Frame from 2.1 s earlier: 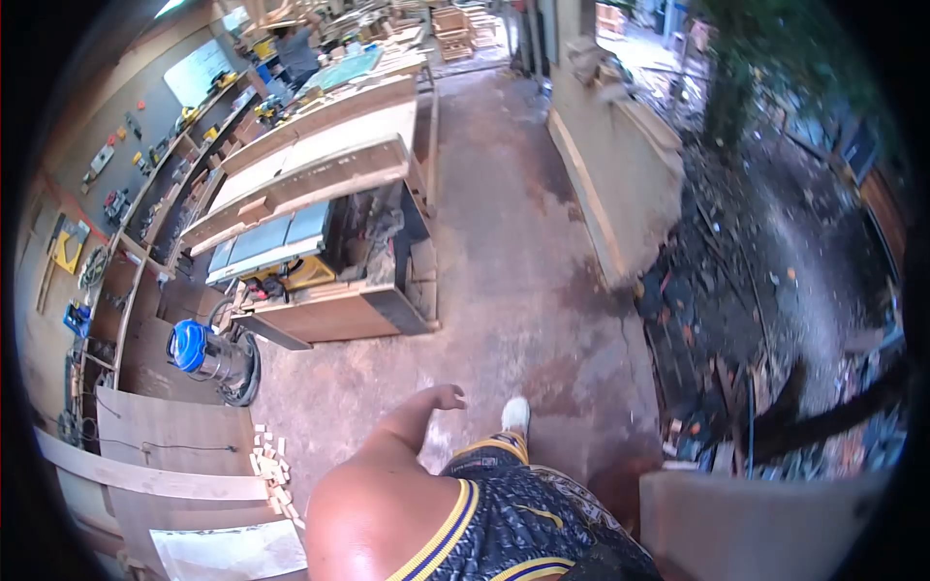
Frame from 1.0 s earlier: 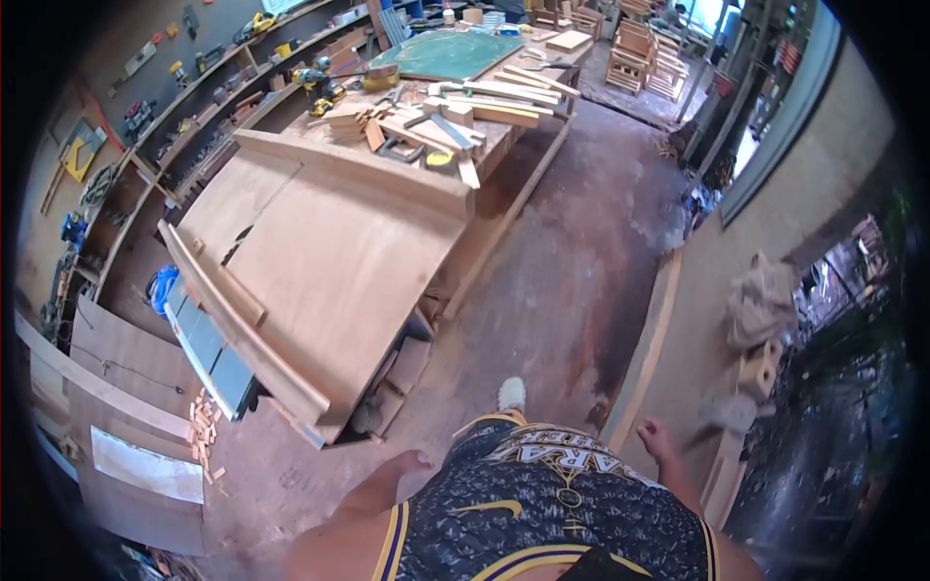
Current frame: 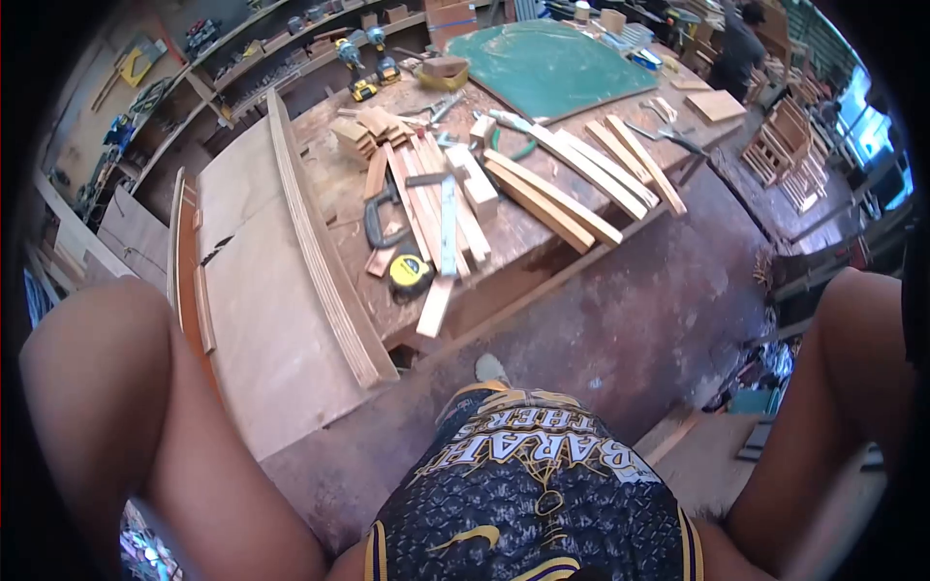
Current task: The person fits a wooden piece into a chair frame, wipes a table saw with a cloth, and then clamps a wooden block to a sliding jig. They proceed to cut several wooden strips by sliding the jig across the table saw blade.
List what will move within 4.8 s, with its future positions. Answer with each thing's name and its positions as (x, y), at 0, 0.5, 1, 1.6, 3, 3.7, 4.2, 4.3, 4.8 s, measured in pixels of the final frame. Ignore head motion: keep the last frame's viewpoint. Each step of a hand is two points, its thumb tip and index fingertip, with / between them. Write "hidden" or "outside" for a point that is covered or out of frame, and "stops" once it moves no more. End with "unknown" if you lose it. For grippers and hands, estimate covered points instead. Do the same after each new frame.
small silver clamp with red handle and attached wood block: (471, 134) (471, 134) (459, 130) (529, 169) (398, 333) (454, 303) (459, 308) (455, 307) (441, 348)

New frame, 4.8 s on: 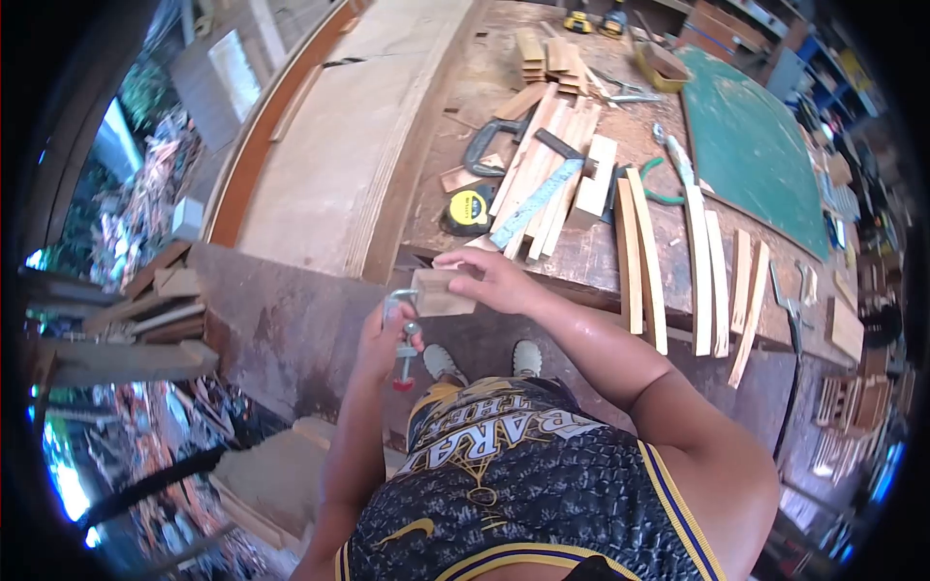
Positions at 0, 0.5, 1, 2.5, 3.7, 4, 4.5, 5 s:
small silver clamp with red handle and attached wood block: (418, 305) (348, 291) (297, 303) (170, 222) (229, 76) (228, 50) (175, 163) (229, 190)
notched pale wooden block: (594, 180) (598, 163) (531, 53) (266, 145) (237, 147) (237, 147) (237, 147) (246, 160)
left hand: (395, 305)/(409, 315) (323, 299)/(340, 298) (292, 320)/(299, 319) (160, 228)/(169, 232) (216, 88)/(229, 84) (212, 61)/(230, 64) (207, 104)/(224, 115) (260, 153)/(269, 166)
right hand: (456, 282)/(449, 259) (578, 186)/(597, 175) (535, 77)/(560, 39) (258, 175)/(273, 159) (219, 173)/(227, 184) (200, 133)/(202, 139) (165, 163)/(175, 170) (215, 193)/(227, 199)

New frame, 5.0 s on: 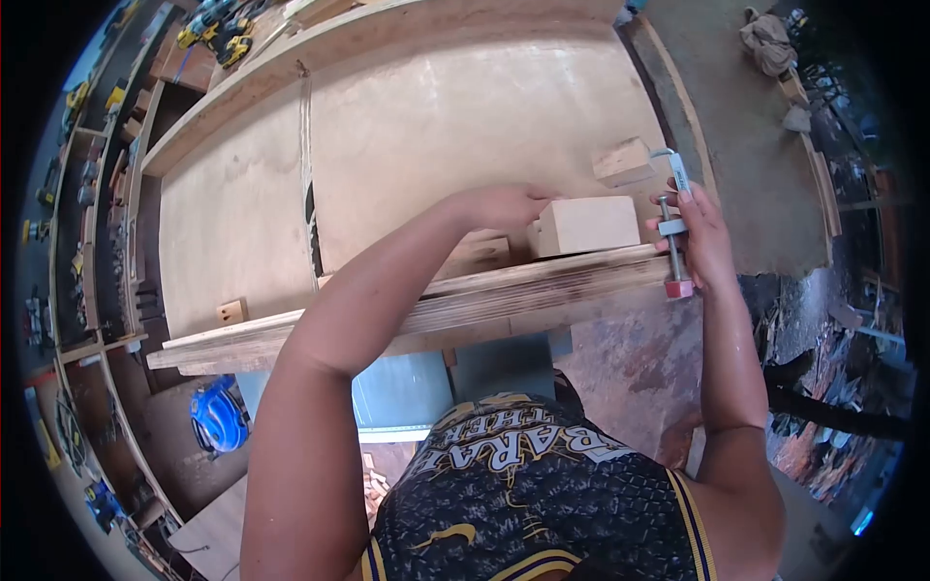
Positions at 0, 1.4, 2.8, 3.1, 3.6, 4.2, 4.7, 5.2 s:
small silver clamp with red handle and attached wood block: (657, 189) (678, 192) outside outside outside hidden hidden hidden
notched pale wooden block: (586, 227) (558, 225) (551, 234) stops
large dark C-clamp: outside outside outside outside outside outside hidden (600, 88)
left hand: (559, 206)/(564, 201) (552, 226)/(559, 205) (687, 198)/(672, 204) (674, 201)/(665, 206) (651, 167)/(644, 177) (733, 126)/(728, 135) (777, 238)/(773, 248) (732, 304)/(719, 309)
right hand: (685, 190)/(669, 185) (702, 209)/(691, 195) (699, 4)/outside outside outside outside unknown

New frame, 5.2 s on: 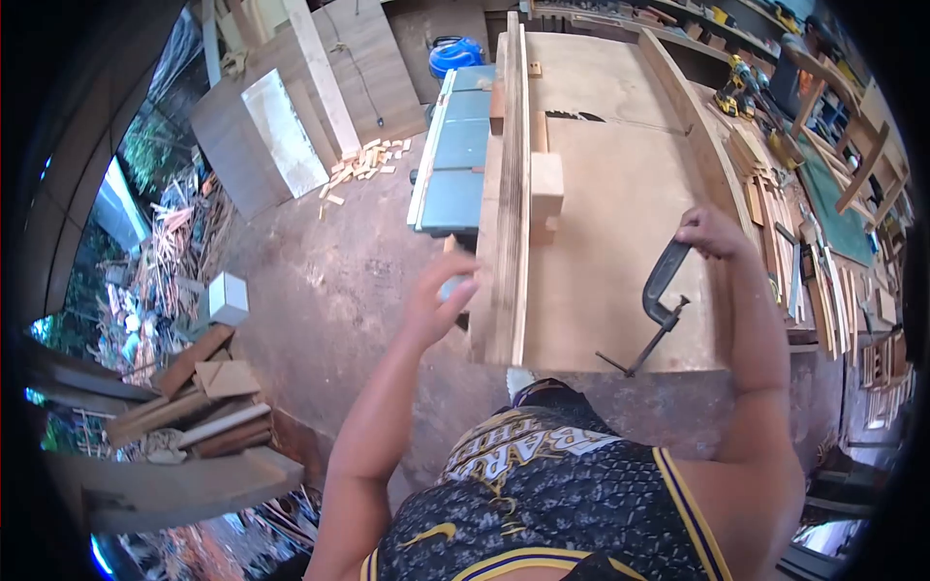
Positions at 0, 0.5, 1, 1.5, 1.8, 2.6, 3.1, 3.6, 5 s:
large dark C-clamp: (661, 286) (624, 278) stops
wooden strip with pocket holes: (541, 134) hidden hidden hidden (538, 155) (546, 136) (547, 139) (549, 147) (540, 155)
left hand: (468, 286)/(470, 268) (345, 251)/(349, 247) (452, 140)/(465, 134) (542, 137)/(556, 140) (539, 150)/(542, 159) (541, 152)/(544, 157) (541, 152)/(548, 158) (546, 160)/(554, 168) (554, 190)/(558, 209)
right hand: (676, 237)/(687, 241) (611, 238)/(629, 228) (520, 224)/(559, 237) (532, 226)/(555, 238) (511, 210)/(553, 228) (510, 205)/(558, 211) (529, 200)/(558, 215) (535, 209)/(560, 219) (506, 218)/(549, 222)

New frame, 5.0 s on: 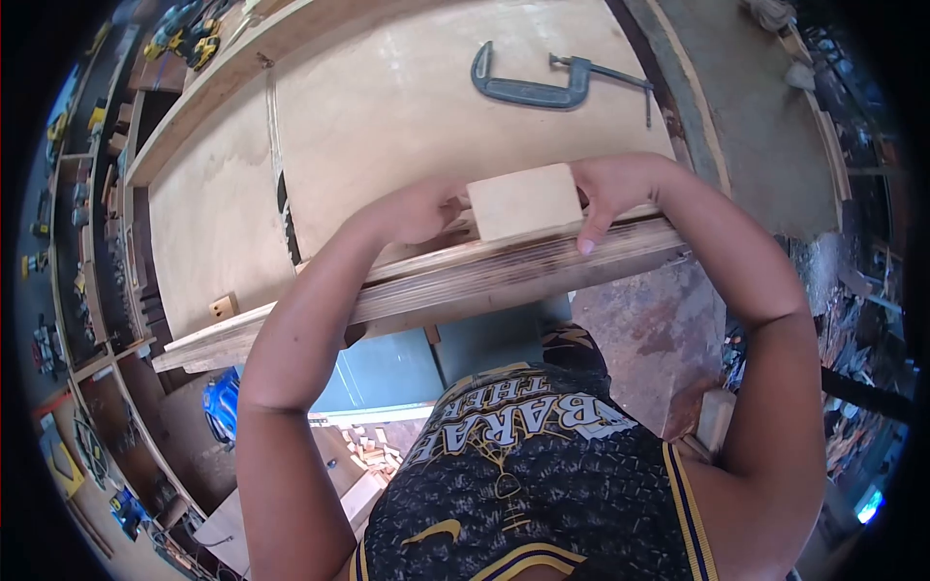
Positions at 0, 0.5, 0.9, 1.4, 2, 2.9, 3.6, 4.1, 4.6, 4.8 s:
large dark C-clamp: (529, 92) (529, 92) (529, 94) (568, 60) (663, 172) (750, 168) (694, 229) (781, 333) (715, 206) (691, 210)
wooden strip with pocket holes: (407, 245) (404, 239) (398, 236) (390, 246) (400, 253) (417, 261) hidden hidden hidden hidden
left hand: (455, 209)/(481, 197) (461, 212)/(485, 207) (456, 209)/(485, 203) (457, 206)/(482, 202) (459, 205)/(481, 197) (390, 83)/(423, 73) unknown
right hand: (587, 260)/(531, 199) (597, 208)/(548, 162) (577, 105)/(567, 77) (585, 63)/(583, 80) (698, 204)/(672, 213) (758, 239)/(725, 232) (596, 381)/(592, 353) (624, 419)/(646, 364) (628, 351)/(627, 319) (629, 355)/(616, 342)

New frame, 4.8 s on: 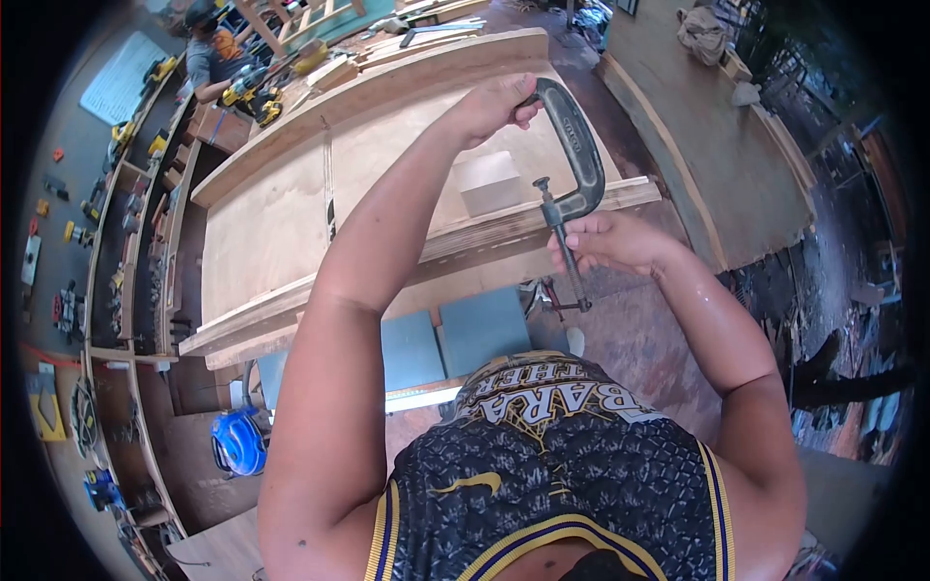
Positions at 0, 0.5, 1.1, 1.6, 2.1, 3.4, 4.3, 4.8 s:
large dark C-clamp: (575, 145) (565, 168) (568, 177) (566, 189) (568, 185) (644, 157) (790, 291) (780, 272)
left hand: (530, 72)/(539, 102) (526, 111)/(537, 134) (532, 126)/(544, 144) (537, 145)/(542, 165) (539, 141)/(544, 163) (612, 29)/(563, 55) (852, 272)/(813, 254) (846, 249)/(806, 230)
right hand: (564, 246)/(558, 248) (554, 254)/(542, 262) (552, 265)/(546, 267) (543, 277)/(542, 275) (552, 270)/(544, 269) (541, 287)/(536, 261) (691, 378)/(672, 336) (678, 360)/(674, 312)

